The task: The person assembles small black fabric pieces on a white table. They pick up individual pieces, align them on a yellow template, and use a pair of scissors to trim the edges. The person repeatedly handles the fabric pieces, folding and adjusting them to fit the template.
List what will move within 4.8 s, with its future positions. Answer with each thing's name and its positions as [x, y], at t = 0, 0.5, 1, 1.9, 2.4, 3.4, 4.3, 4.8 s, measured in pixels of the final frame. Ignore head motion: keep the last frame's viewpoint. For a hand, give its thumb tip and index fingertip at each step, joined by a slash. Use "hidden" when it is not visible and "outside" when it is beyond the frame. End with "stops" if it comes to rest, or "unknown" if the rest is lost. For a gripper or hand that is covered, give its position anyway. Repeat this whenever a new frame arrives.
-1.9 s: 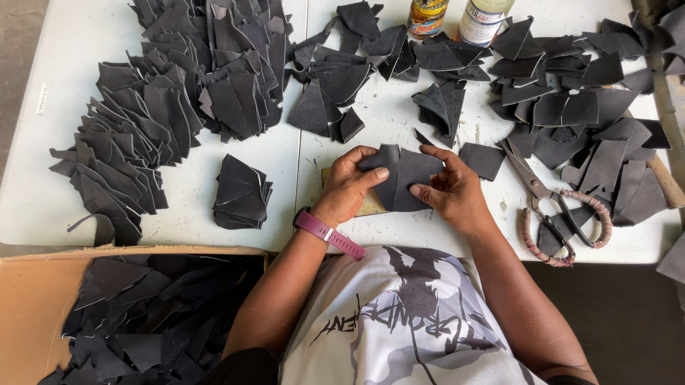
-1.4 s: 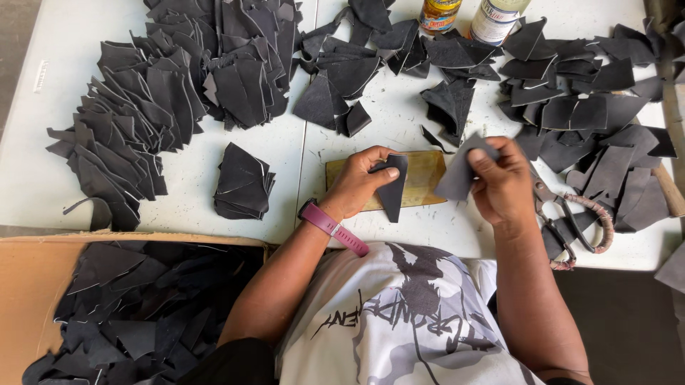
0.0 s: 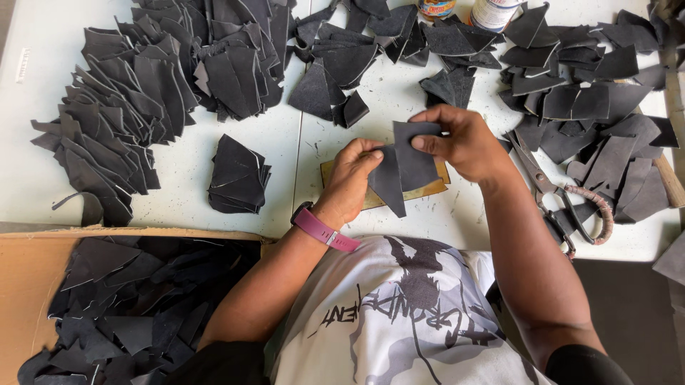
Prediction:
tapered black fabric piece: [389, 179] [393, 197] [381, 192] [385, 194] [382, 191] [381, 168] [382, 161] [395, 172]
four-sided black fabric piece: [415, 154] [389, 161] [372, 159] [375, 162] [375, 160] [477, 172] [491, 190] [491, 190]
small black fabric piece: [354, 108] [354, 108] [354, 108] [354, 108] [354, 108] [354, 108] [366, 98] [392, 136]
left hand: [379, 155]/[384, 151] [369, 184]/[359, 192] [359, 172]/[351, 190] [348, 173]/[338, 154] [380, 201]/[354, 163] [368, 162]/[366, 147] [370, 113]/[353, 114] [382, 136]/[374, 104]
right hand: [413, 143]/[412, 125] [378, 152]/[373, 137] [362, 148]/[362, 134] [414, 202]/[418, 173] [389, 176]/[397, 155] [489, 181]/[495, 171] [390, 192]/[392, 155] [408, 123]/[410, 112]

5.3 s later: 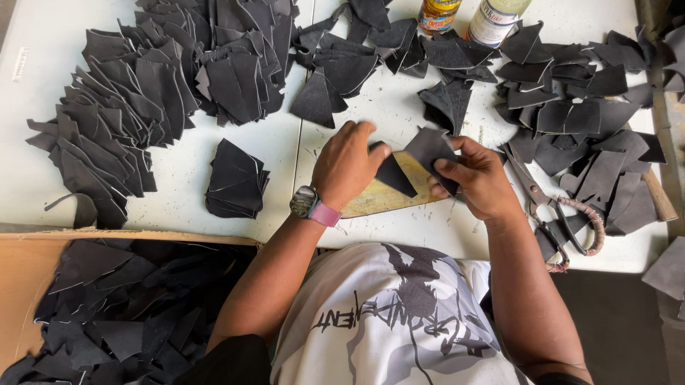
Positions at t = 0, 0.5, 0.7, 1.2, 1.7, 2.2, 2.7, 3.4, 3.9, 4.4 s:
tapered black fabric piece: [393, 172] [393, 170] [393, 170] [391, 162] [377, 161] [376, 165] [379, 168] [379, 174] [369, 177] [373, 173]
small black fabric piece: [432, 153] [437, 156] [439, 163] [434, 168] [408, 179] [408, 176] [407, 176] [403, 179] stops
left hand: [389, 152]/[373, 135] [383, 162]/[376, 145] [384, 166]/[369, 146] [384, 161]/[377, 138] [374, 175]/[380, 152] [378, 182]/[386, 159] [384, 186]/[388, 162] [365, 180]/[367, 164] [354, 184]/[348, 170] [356, 181]/[343, 168]
right hand: [440, 162]/[435, 154] [445, 158]/[446, 154] [453, 154]/[458, 162] [440, 168]/[441, 156] [420, 178]/[425, 167] [418, 174]/[428, 163] [412, 176]/[422, 164] [411, 189]/[414, 171] [401, 186]/[424, 157] [408, 190]/[415, 171]

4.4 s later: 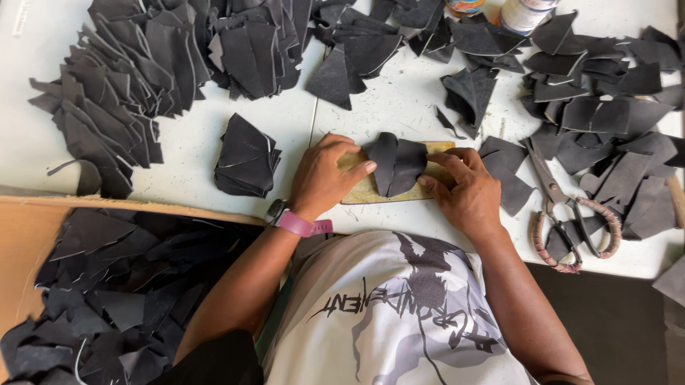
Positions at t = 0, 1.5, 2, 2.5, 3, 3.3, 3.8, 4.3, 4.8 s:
left hand: [369, 165]/[356, 152] [370, 193]/[376, 176] [370, 191]/[379, 178] [369, 189]/[376, 175] [374, 201]/[384, 180] stops
right hand: [423, 178]/[432, 159] [434, 180]/[436, 171] [425, 194]/[424, 179] [425, 192]/[426, 172] [426, 203]/[427, 172] [419, 214]/[409, 187] [416, 220]/[408, 189] stops

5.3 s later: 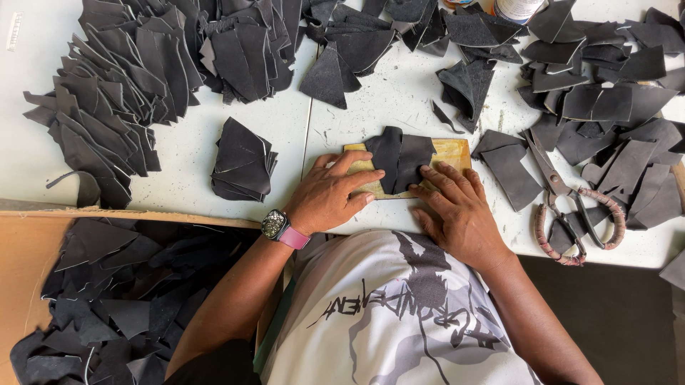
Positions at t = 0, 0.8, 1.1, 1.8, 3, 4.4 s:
tapered black fabric piece: [385, 156] [385, 156] [385, 156] [390, 155] [383, 137] [388, 137]
small black fabric piece: [414, 160] [414, 160] [414, 160] [416, 162] [486, 193] [486, 186]
small stack of black fabric scraps: [467, 87] [467, 87] [467, 87] [467, 87] [467, 87] [457, 73]
left hand: [371, 200]/[379, 177] [369, 200]/[379, 176] [368, 199]/[377, 177] [386, 155]/[376, 132] [374, 135]/[367, 123] [380, 135]/[373, 125]
right hand: [415, 213]/[413, 187] [415, 214]/[411, 188] [417, 204]/[415, 177] [412, 173]/[431, 141] [489, 179]/[505, 163] [460, 78]/[470, 69]

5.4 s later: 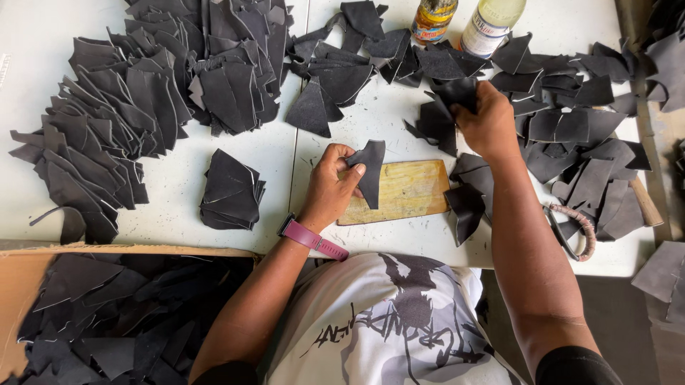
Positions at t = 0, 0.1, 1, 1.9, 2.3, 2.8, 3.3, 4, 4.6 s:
tapered black fabric piece: [369, 169] [370, 168] [361, 162] [355, 159] [358, 159] [358, 159] [358, 157] [362, 161] [378, 157]
small stack of black fabric scraps: [443, 113] [430, 119] [429, 121] [424, 120] [424, 129] stops
left hand: [362, 166]/[356, 156] [363, 165]/[355, 154] [350, 160]/[349, 145] [344, 159]/[343, 145] [344, 159]/[343, 145] [347, 159]/[344, 146] [347, 160]/[344, 146] [350, 162]/[347, 149] [371, 140]/[380, 97]
right hand: [451, 107]/[461, 98] [440, 123]/[448, 106] [441, 125]/[450, 115] [419, 146]/[425, 118] [445, 82]/[455, 49] [459, 47]/[463, 50] [484, 34]/[477, 35] [409, 50]/[407, 33] [405, 47]/[411, 39]

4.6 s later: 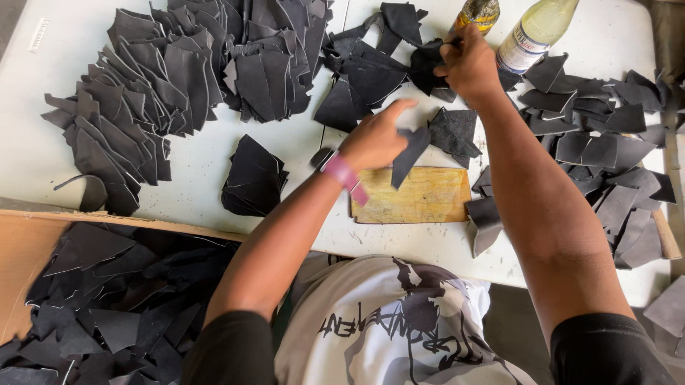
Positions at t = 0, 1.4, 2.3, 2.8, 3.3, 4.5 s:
tapered black fabric piece: [410, 155] [398, 170] [410, 186] stops
triangular black fabric piece: [430, 64] [427, 183] [440, 198] [432, 202] [434, 191] [426, 186]
left hand: [405, 137]/[419, 95] [395, 182]/[401, 164] [399, 206]/[409, 178] [397, 207]/[404, 182] [397, 210]/[403, 181] [399, 208]/[412, 176]
right hand: [448, 48]/[455, 41] [429, 200]/[435, 171] [438, 230]/[442, 192] [429, 226]/[435, 205] [432, 215]/[427, 195] [423, 209]/[422, 196]

